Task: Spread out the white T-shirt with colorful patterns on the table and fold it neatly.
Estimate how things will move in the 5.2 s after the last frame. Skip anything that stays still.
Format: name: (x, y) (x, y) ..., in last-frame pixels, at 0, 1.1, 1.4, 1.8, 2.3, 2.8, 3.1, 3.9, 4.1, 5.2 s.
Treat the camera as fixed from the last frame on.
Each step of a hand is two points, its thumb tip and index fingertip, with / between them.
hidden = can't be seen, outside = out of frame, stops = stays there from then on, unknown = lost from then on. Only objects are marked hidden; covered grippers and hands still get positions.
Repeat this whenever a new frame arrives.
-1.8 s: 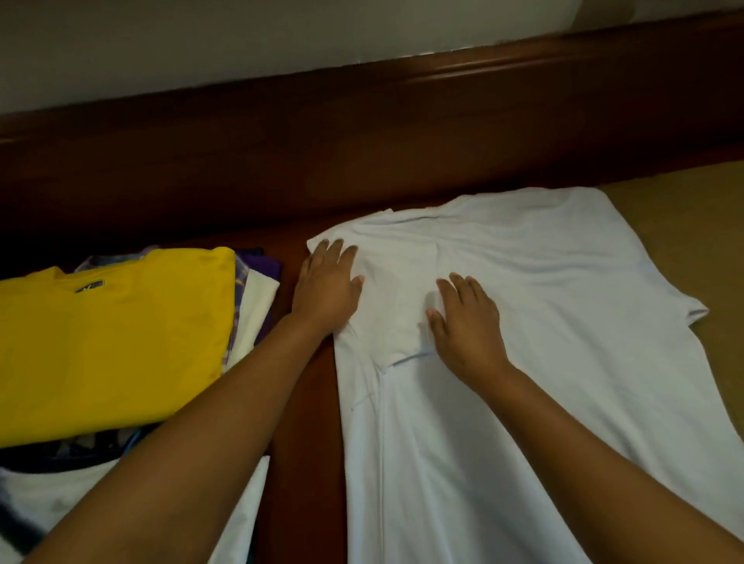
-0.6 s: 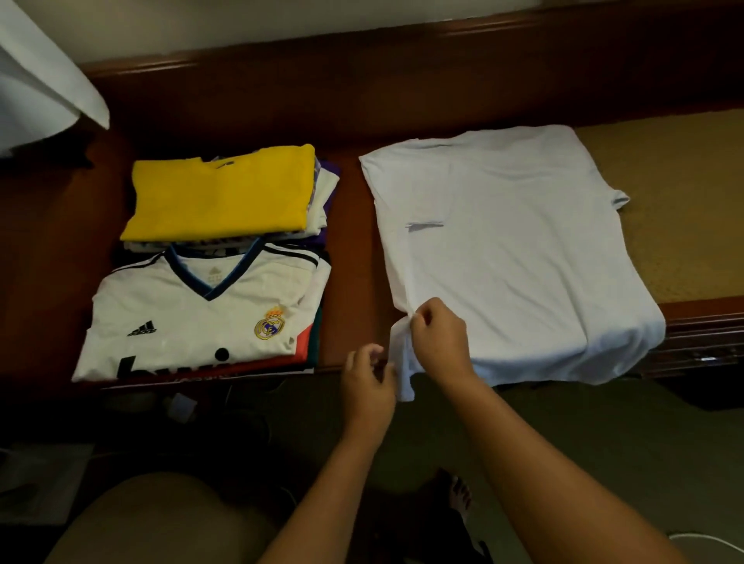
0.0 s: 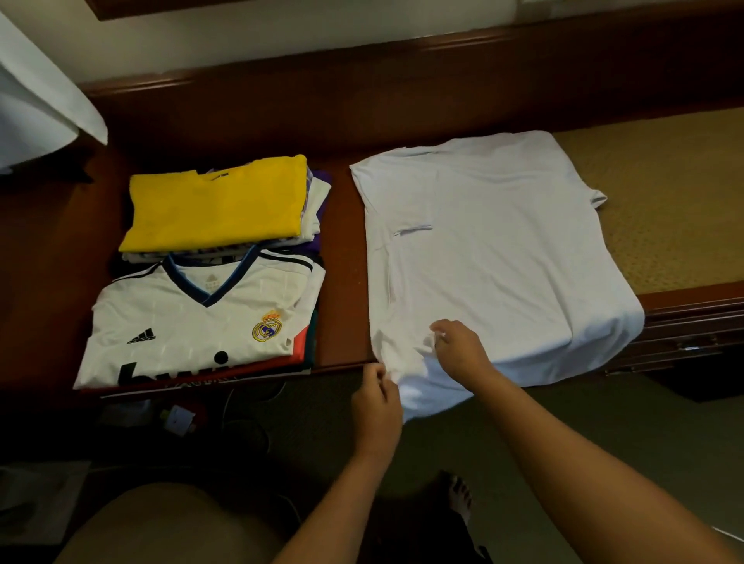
white T-shirt with colorful print: (488, 262) (507, 246) (512, 245) (506, 244) (492, 258) (486, 250) (491, 260) (505, 234) (513, 225) (516, 220)
left hand: (384, 376)/(391, 376) (403, 220)/(401, 217) (418, 184)/(418, 186) (423, 356)/(427, 351) (414, 372)/(413, 368) (402, 361)/(399, 364) (422, 279)/(416, 274) (537, 154)/(539, 139) (530, 163)/(528, 146) (584, 140)/(556, 135)
right hand: (441, 337)/(433, 331) (451, 389)/(445, 382) (475, 390)/(465, 389) (512, 383)/(508, 367) (543, 334)/(547, 315) (519, 337)/(529, 314) (515, 284)/(527, 267) (586, 187)/(586, 192) (612, 172)/(612, 161) (618, 172)/(627, 164)

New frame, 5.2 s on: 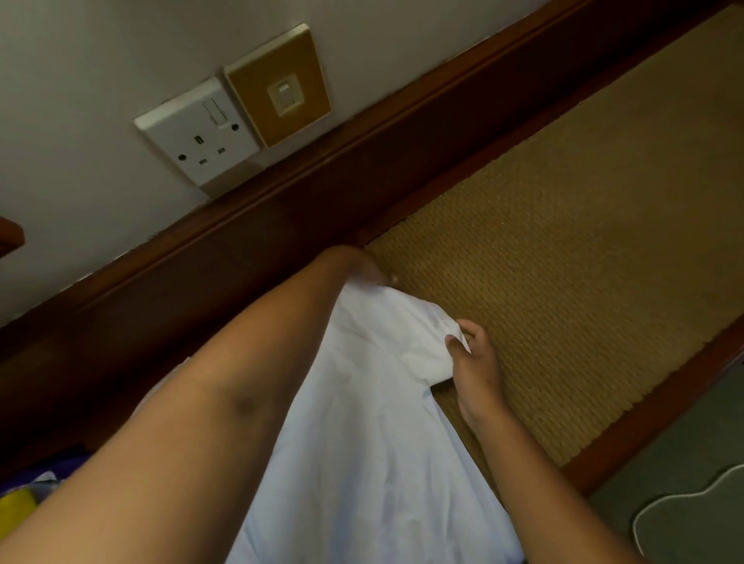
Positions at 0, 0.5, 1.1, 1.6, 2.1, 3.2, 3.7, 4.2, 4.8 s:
white T-shirt with colorful print: (355, 442) (309, 482) (326, 486) (302, 496) (303, 513) (316, 538) (322, 559) (318, 560) outside
left hand: (396, 276)/(367, 258) (263, 327)/(274, 326) (271, 372)/(267, 371) (235, 364)/(222, 357) (327, 460)/(314, 421) (401, 529)/(414, 503) (408, 504)/(413, 489) (409, 495)/(413, 484) outside/(356, 548)
right hand: (447, 337)/(454, 319) (333, 455)/(296, 423) (388, 432)/(386, 404) (367, 459)/(357, 434) (446, 546)/(446, 531) outside/(513, 544) outside outside outside

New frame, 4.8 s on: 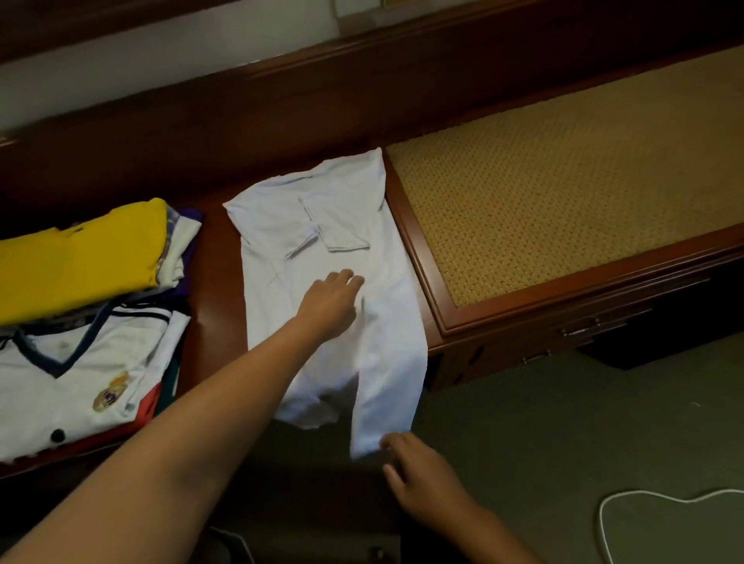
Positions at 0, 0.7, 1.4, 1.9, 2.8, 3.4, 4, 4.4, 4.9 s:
white T-shirt with colorful print: (325, 279) (321, 290) (329, 304) (306, 306) (323, 276) (323, 263) stops
left hand: (353, 303)/(359, 280) (283, 408)/(262, 411) (281, 419)/(271, 412) (258, 380)/(252, 367) (297, 223)/(291, 220) (308, 200)/(308, 202) (311, 214)/(322, 202) (318, 233)/(326, 234) (293, 218)/(298, 206)
right hand: (381, 462)/(373, 436) (410, 345)/(423, 339) (434, 361)/(433, 338) (365, 349)/(368, 324) (316, 216)/(328, 222) (339, 182)/(335, 185) (333, 168)/(331, 169) (349, 160)/(348, 164) (337, 172)/(332, 171)

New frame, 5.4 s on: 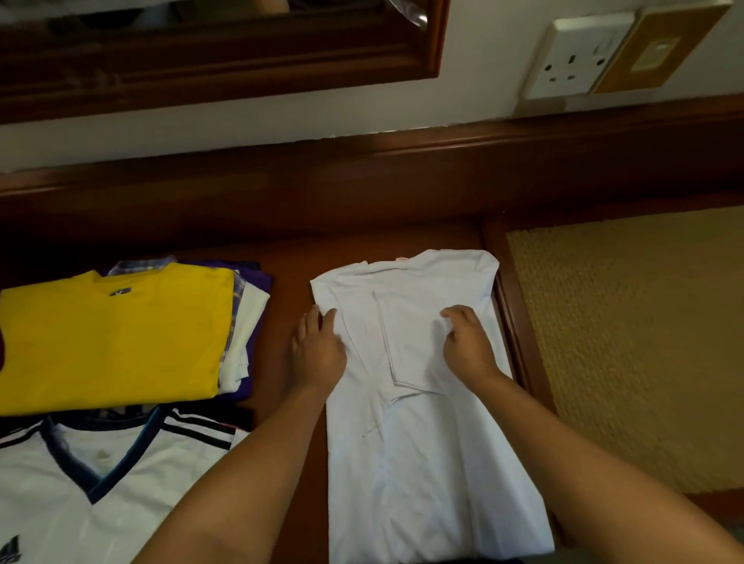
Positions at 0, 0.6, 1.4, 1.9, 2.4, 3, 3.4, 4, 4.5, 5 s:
white T-shirt with colorful print: (418, 401) (401, 382) (404, 384) (398, 371) (398, 371) (400, 373) (399, 367) (401, 395) (407, 435) (412, 486)
left hand: (342, 333)/(331, 305) (346, 304)/(330, 277) (319, 241)/(311, 244) (357, 285)/(336, 263) (376, 385)/(360, 352) outside outside/(323, 558) outside outside outside
right hand: (456, 332)/(444, 313) (413, 296)/(423, 268) (417, 228)/(423, 224) (404, 282)/(412, 256) (427, 364)/(431, 335) outside (488, 563)/(499, 530) outside outside outside

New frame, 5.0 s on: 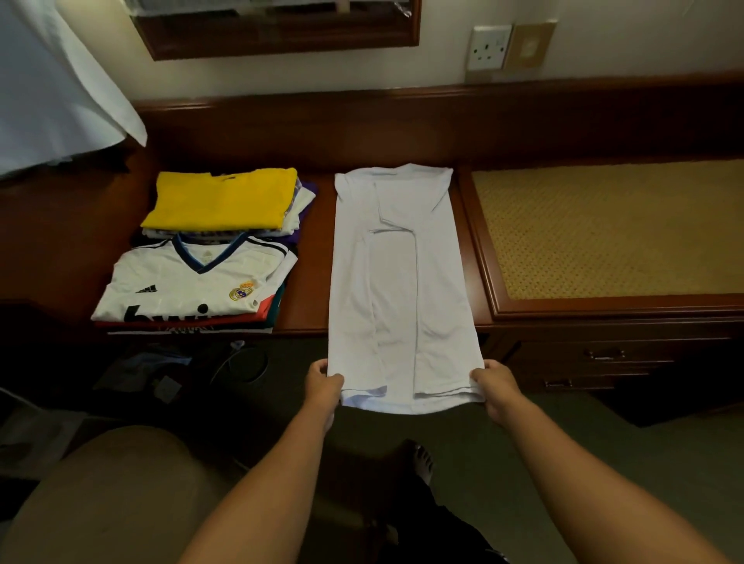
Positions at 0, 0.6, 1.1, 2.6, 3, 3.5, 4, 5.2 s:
white T-shirt with colorful print: (398, 279) (397, 245) (397, 238) (396, 226) (396, 226) (398, 228) (395, 236) (395, 218)
left hand: (340, 381)/(331, 363) (342, 301)/(331, 286) (342, 226)/(336, 228) (358, 230)/(361, 222) (351, 247)/(350, 234) (340, 285)/(333, 291) (329, 296)/(330, 297) (330, 249)/(336, 239)
right hand: (474, 377)/(469, 369) (478, 296)/(498, 277) (453, 220)/(466, 221) (417, 230)/(417, 216) (437, 246)/(440, 232) (456, 275)/(465, 276) (466, 290)/(462, 290) (475, 240)/(467, 237)

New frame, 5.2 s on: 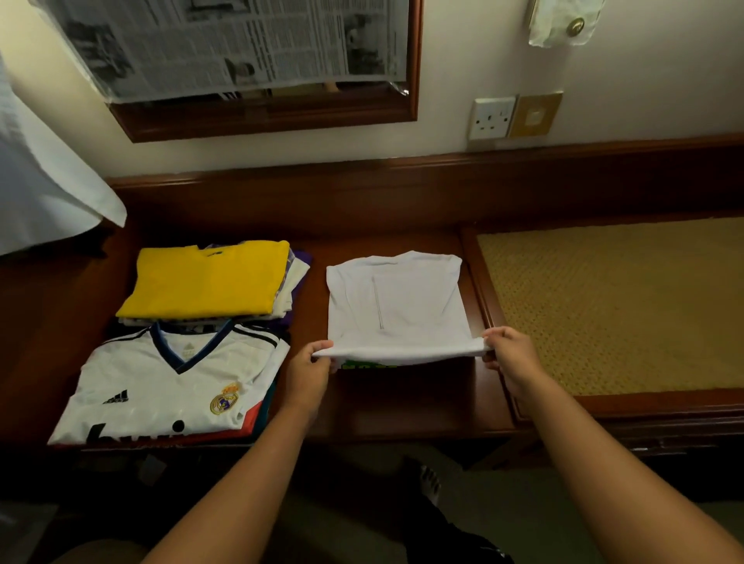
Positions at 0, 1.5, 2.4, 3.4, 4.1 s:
white T-shirt with colorful print: (398, 314) (395, 270) (395, 270) (401, 269) (398, 262)
left hand: (324, 357)/(332, 344) (374, 276)/(370, 261) (361, 288)/(350, 274) (393, 277)/(395, 277) (428, 260)/(429, 266)
right hand: (491, 342)/(482, 339) (399, 264)/(402, 253) (445, 272)/(465, 256) (449, 264)/(453, 252) (447, 278)/(442, 264)

